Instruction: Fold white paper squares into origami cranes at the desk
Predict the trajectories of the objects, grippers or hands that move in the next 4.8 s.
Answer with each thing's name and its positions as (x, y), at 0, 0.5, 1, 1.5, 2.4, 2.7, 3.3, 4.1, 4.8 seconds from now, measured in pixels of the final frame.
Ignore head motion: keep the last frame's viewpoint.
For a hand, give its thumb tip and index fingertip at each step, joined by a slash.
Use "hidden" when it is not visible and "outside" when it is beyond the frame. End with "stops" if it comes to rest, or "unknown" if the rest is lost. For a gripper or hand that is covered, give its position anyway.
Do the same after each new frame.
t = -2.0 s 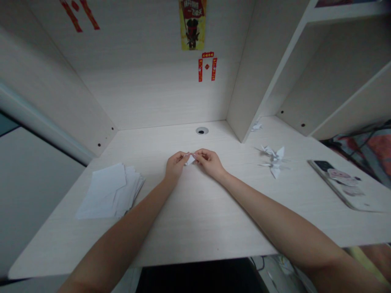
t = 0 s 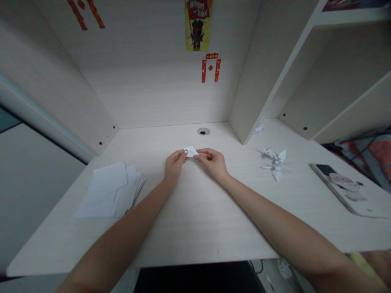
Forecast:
left hand: (188, 152)/(190, 153) (188, 151)/(189, 153) (193, 155)/(191, 151) (186, 151)/(189, 151) (191, 153)/(187, 146) (190, 152)/(186, 147) (189, 151)/(184, 147) (191, 153)/(185, 145) (194, 156)/(187, 146)

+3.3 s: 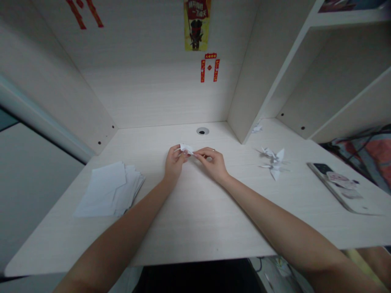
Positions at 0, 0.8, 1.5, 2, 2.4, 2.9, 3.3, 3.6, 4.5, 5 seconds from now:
partly folded white paper: (187, 150) (189, 151) (193, 152) (197, 155) (195, 156) (193, 153) (192, 152) (189, 153) (192, 154) (192, 155)
left hand: (188, 151)/(183, 146) (190, 152)/(184, 145) (193, 155)/(186, 146) (199, 161)/(193, 149) (198, 160)/(192, 148) (195, 157)/(189, 146) (194, 157)/(189, 145) (190, 156)/(189, 146) (191, 157)/(191, 145) (192, 157)/(192, 147)
right hand: (195, 156)/(193, 155) (197, 156)/(195, 157) (201, 151)/(199, 148) (204, 155)/(198, 151) (199, 155)/(194, 152) (200, 154)/(195, 147) (202, 155)/(195, 145) (200, 157)/(192, 147) (197, 156)/(193, 148) (197, 155)/(193, 149)

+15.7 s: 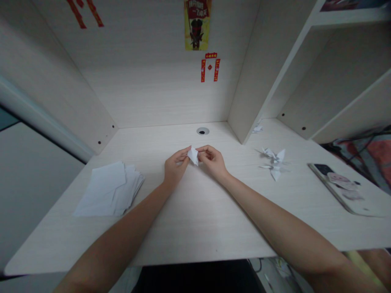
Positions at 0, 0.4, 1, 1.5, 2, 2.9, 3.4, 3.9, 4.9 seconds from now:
partly folded white paper: (193, 155) (195, 159) (193, 156) (192, 157) (194, 157) (192, 160) (193, 161) (191, 162) (190, 164)
left hand: (190, 157)/(191, 147) (193, 159)/(188, 144) (190, 155)/(189, 148) (190, 155)/(191, 150) (191, 154)/(190, 150) (192, 155)/(192, 153) (193, 156)/(193, 156) (192, 156)/(192, 157) (186, 152)/(189, 150)
right hand: (198, 155)/(196, 151) (196, 157)/(193, 154) (196, 157)/(195, 153) (196, 156)/(194, 153) (195, 156)/(195, 151) (193, 158)/(193, 151) (194, 157)/(193, 149) (192, 159)/(193, 162) (189, 163)/(192, 166)

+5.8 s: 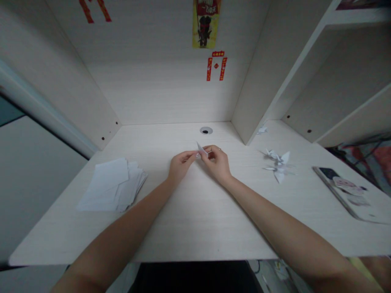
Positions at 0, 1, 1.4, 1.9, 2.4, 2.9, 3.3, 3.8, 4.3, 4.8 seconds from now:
partly folded white paper: (201, 151) (192, 152) (195, 154) (193, 153) (191, 152) (194, 152) stops
left hand: (197, 155)/(199, 153) (191, 152)/(188, 144) (190, 152)/(193, 150) (188, 152)/(191, 149) (187, 151)/(189, 148) (190, 150)/(193, 148) (192, 153)/(193, 147) (194, 154)/(194, 148) (199, 157)/(195, 145) (199, 157)/(196, 146)
right hand: (202, 153)/(202, 155) (197, 157)/(198, 152) (201, 154)/(197, 151) (196, 160)/(194, 149) (197, 158)/(193, 152) (197, 158)/(193, 156) (199, 155)/(198, 151) (200, 156)/(204, 152) (203, 154)/(200, 151) (202, 154)/(199, 152)

